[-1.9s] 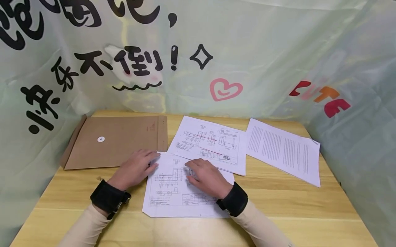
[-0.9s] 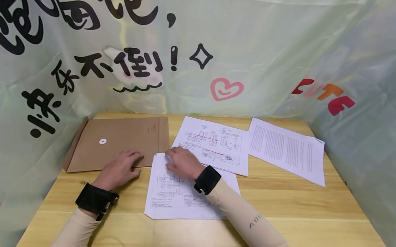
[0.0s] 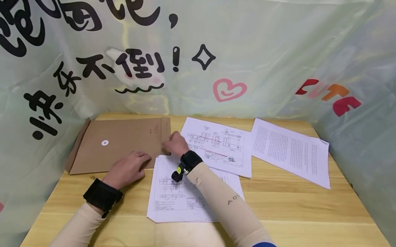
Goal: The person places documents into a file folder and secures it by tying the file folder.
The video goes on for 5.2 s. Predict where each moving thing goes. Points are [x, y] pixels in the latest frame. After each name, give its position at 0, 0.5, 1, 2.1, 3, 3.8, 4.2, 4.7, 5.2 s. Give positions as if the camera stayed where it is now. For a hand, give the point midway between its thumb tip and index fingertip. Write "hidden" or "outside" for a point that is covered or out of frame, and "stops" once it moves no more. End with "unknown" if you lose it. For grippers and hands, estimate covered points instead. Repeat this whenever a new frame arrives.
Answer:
brown paper file envelope: [121, 145] [121, 143] [122, 141] [144, 141] [175, 153] [178, 161] [178, 174] [174, 186] [171, 190]
left hand: [154, 164] [154, 163] [148, 153] [143, 154] [156, 162] [151, 140] [157, 144] [161, 146] [163, 149]
right hand: [174, 142] [171, 148] [172, 139] [201, 126] [208, 144] [214, 170] [219, 171] [232, 157] [239, 174]

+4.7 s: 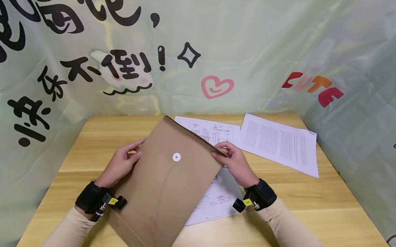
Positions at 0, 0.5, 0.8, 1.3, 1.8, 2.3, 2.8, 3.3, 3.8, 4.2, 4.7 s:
brown paper file envelope: [165, 184] [161, 188] [161, 188] [162, 191] [157, 192] [151, 193] [147, 195] [146, 195] [147, 190] [143, 187] [145, 190]
left hand: [151, 146] [153, 148] [153, 148] [158, 151] [166, 150] [194, 178] [189, 181] [181, 174] [168, 167] [160, 162] [169, 168]
right hand: [221, 153] [227, 168] [224, 169] [217, 171] [208, 174] [200, 178] [197, 186] [198, 188] [200, 185] [199, 186] [197, 187]

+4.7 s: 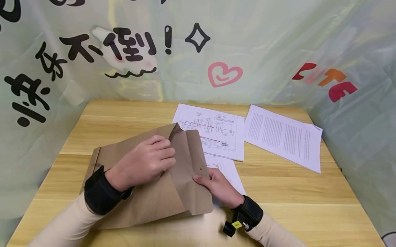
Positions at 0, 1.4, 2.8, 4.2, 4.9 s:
brown paper file envelope: [147, 178] [104, 175] stops
technical drawing sheets with red lines: [209, 132] [209, 132] [208, 130] [211, 129] [207, 120]
left hand: [173, 159] [159, 149] [176, 131] [180, 129] [175, 112]
right hand: [200, 177] [218, 174] [248, 142] [250, 140] [251, 134]

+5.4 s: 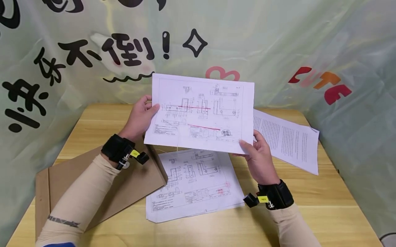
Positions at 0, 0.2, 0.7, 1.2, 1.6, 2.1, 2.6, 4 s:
technical drawing sheets with red lines: [201, 113] [196, 103] [195, 130] [197, 145] [200, 154] [218, 154] [240, 142] [238, 142]
left hand: [165, 102] [157, 94] [158, 110] [164, 125] [169, 144] [175, 157] [150, 155] [164, 157]
right hand: [249, 135] [251, 136] [250, 136] [244, 136] [244, 142] [258, 142] [282, 138] [281, 140]

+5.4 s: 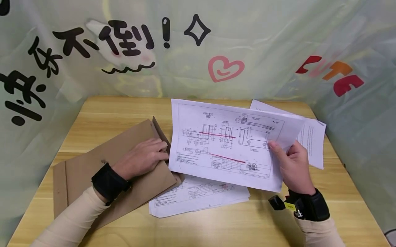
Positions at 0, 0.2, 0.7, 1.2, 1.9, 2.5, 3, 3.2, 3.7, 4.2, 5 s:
brown paper file envelope: [116, 174] [118, 174] [123, 174] [128, 176] [129, 176] [132, 176] [132, 176] [133, 176] [133, 177] [134, 178] [137, 178]
technical drawing sheets with red lines: [231, 144] [230, 143] [224, 146] [225, 148] [233, 151] [230, 149] [231, 146] [232, 146] [230, 145] [230, 146] [221, 149]
left hand: [172, 156] [173, 157] [178, 159] [185, 160] [186, 158] [189, 162] [189, 163] [189, 163] [190, 163] [190, 163] [194, 165]
right hand: [278, 138] [277, 138] [267, 139] [267, 137] [274, 140] [264, 137] [266, 133] [266, 132] [265, 130] [265, 131] [255, 133]

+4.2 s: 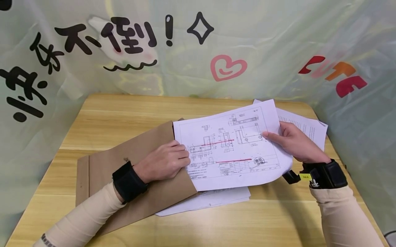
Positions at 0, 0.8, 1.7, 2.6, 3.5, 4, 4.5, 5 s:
brown paper file envelope: [136, 176] [138, 177] [141, 178] [143, 179] [144, 178] [146, 178] stops
technical drawing sheets with red lines: [232, 146] [222, 148] [211, 153] [207, 156] [208, 157] stops
left hand: [192, 162] [195, 164] [197, 167] [199, 168] [201, 168] [202, 170] [205, 171] [206, 170]
right hand: [267, 131] [257, 133] [242, 137] [230, 140] [222, 143] [218, 144] [215, 144] [214, 145]

